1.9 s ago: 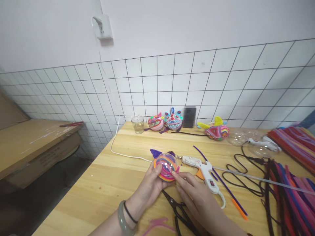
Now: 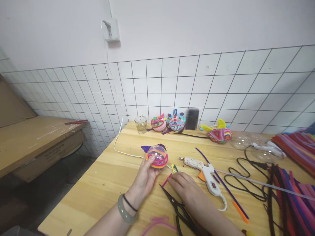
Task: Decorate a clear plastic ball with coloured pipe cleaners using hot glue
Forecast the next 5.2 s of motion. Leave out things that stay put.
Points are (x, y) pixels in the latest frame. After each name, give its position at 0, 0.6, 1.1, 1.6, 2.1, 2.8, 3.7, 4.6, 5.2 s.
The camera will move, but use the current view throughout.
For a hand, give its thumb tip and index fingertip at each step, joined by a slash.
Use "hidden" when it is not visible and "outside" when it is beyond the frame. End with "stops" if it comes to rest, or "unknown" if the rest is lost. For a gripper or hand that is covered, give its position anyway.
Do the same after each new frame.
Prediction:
clear plastic ball with coloured pipe cleaners: (157, 157) (152, 153) (148, 152) (148, 152) (149, 152) (152, 154) (166, 164) (166, 164) (160, 159)
long light pink pipe cleaner piece: (157, 224) (157, 224) (157, 224) (157, 224) (157, 224) (147, 231) (172, 180) (172, 179) (169, 199)
short light pink pipe cleaner piece: (160, 219) (160, 219) (160, 219) (160, 219) (160, 219) hidden (176, 187) (176, 187) hidden
short magenta pipe cleaner piece: (166, 181) (166, 184) (170, 188) stops
left hand: (155, 155)/(157, 150) (149, 151)/(152, 149) (145, 149)/(147, 147) (145, 150)/(147, 146) (146, 150)/(148, 148) (150, 151)/(151, 149) (167, 163)/(165, 155) (169, 165)/(166, 156) (163, 158)/(160, 152)
right hand: (178, 188)/(167, 182) (178, 188)/(166, 184) (175, 187)/(171, 188) (205, 167)/(202, 169) (201, 168)/(203, 177) (156, 224)/(160, 226) (186, 183)/(179, 181) (188, 181)/(180, 180) (179, 191)/(175, 194)

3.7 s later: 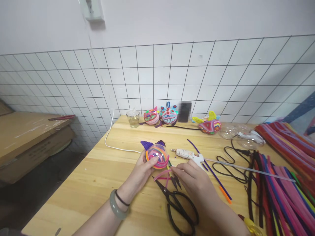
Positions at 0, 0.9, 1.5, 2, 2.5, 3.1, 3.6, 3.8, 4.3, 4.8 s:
clear plastic ball with coloured pipe cleaners: (157, 157) (158, 157) (152, 152) (155, 154) (155, 156) (165, 165) (165, 166) stops
long light pink pipe cleaner piece: (163, 173) (163, 172) (161, 191) stops
short light pink pipe cleaner piece: (168, 178) (168, 178) hidden hidden hidden (170, 168) stops
left hand: (158, 157)/(157, 149) (160, 158)/(158, 149) (154, 151)/(153, 146) (156, 153)/(155, 147) (157, 154)/(156, 147) (168, 163)/(167, 156) (171, 167)/(168, 157) (171, 166)/(167, 157) (169, 164)/(166, 158) (171, 168)/(166, 159)
right hand: (178, 174)/(170, 172) (179, 172)/(172, 171) (170, 182)/(167, 184) (168, 181)/(169, 183) (170, 178)/(170, 178) (179, 169)/(169, 168) (176, 167)/(173, 167) (176, 165)/(175, 163) (176, 168)/(172, 168) (175, 170)/(173, 171)

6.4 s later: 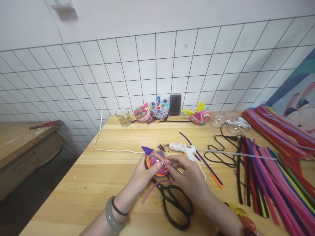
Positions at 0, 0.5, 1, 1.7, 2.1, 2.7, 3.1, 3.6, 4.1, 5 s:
clear plastic ball with coloured pipe cleaners: (157, 164) (159, 163) (154, 157) (151, 157) (146, 156) (146, 156) (146, 156) (146, 156) (146, 158) (156, 164)
short light pink pipe cleaner piece: (165, 159) (166, 159) (174, 154) (168, 159) (165, 167) (163, 167) (164, 165) (162, 169) (161, 167) (163, 163)
left hand: (162, 161)/(157, 155) (160, 160)/(159, 156) (157, 158)/(152, 149) (146, 154)/(137, 149) (161, 170)/(169, 168) (160, 170)/(165, 165) (141, 150)/(144, 150) (137, 148)/(133, 145) (153, 167)/(146, 148) (167, 174)/(156, 151)
right hand: (167, 165)/(165, 160) (169, 163)/(162, 162) (173, 157)/(172, 158) (170, 161)/(171, 168) (164, 169)/(165, 174) (165, 167)/(165, 171) (165, 166)/(164, 168) (161, 170)/(163, 173) (161, 167)/(161, 170) (168, 164)/(163, 163)

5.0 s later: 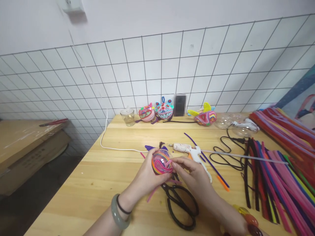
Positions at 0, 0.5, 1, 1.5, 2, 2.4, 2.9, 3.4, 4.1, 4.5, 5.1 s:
short light pink pipe cleaner piece: (168, 163) (169, 162) (169, 163) (168, 160) (167, 161) (167, 160) (166, 161) (166, 161) (166, 159) (161, 155) (169, 167)
left hand: (172, 174)/(161, 151) (173, 171)/(161, 151) (167, 162)/(161, 152) (165, 159)/(160, 152) (165, 160)/(161, 153) (164, 160)/(161, 152) (165, 161)/(162, 153) (166, 162)/(161, 152) (162, 158)/(159, 151) (157, 153)/(156, 149) (168, 167)/(163, 152)
right hand: (173, 164)/(168, 162) (173, 163)/(169, 163) (172, 163)/(168, 163) (173, 164)/(166, 158) (173, 166)/(163, 159) (176, 164)/(166, 156) (172, 167)/(163, 160) (172, 167)/(163, 161) (178, 159)/(171, 151) (184, 153)/(178, 148) (169, 165)/(169, 169)

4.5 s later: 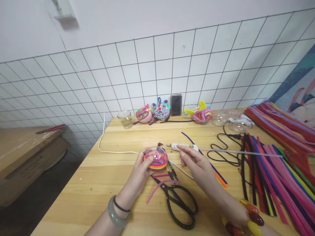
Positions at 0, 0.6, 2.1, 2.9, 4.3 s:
clear plastic ball with coloured pipe cleaners: (156, 159) (160, 165) (149, 153) (148, 152) (164, 168)
short light pink pipe cleaner piece: (158, 156) (166, 168) (169, 176) (167, 174) (170, 168)
left hand: (154, 155)/(153, 150) (166, 168)/(160, 152) (151, 156)/(145, 143) (151, 154)/(144, 143) (167, 173)/(160, 150)
right hand: (181, 152)/(176, 147) (167, 166)/(167, 169) (188, 159)/(198, 166) (169, 172)/(167, 176) (175, 167)/(172, 172)

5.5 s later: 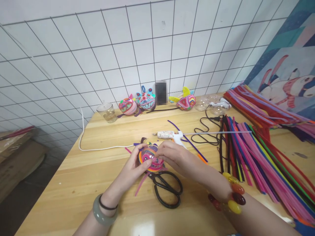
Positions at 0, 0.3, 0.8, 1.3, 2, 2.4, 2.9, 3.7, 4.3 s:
clear plastic ball with coloured pipe cleaners: (151, 158) (151, 158) (147, 155) (147, 154) (147, 154) (147, 155) (142, 152) (135, 148) (129, 144)
short light pink pipe cleaner piece: (155, 158) (155, 157) (151, 152) (149, 152) (149, 151) (152, 155) (162, 170) stops
left hand: (152, 158)/(149, 146) (152, 159)/(148, 147) (145, 154)/(143, 145) (144, 153)/(142, 144) (143, 154)/(142, 144) (148, 156)/(144, 145) unknown
right hand: (161, 157)/(152, 160) (160, 158)/(155, 164) (164, 145)/(155, 143) (156, 157)/(147, 152) (155, 164)/(144, 151) (156, 154)/(151, 155) (168, 148)/(169, 153) (172, 139)/(178, 144) (166, 152)/(175, 168)

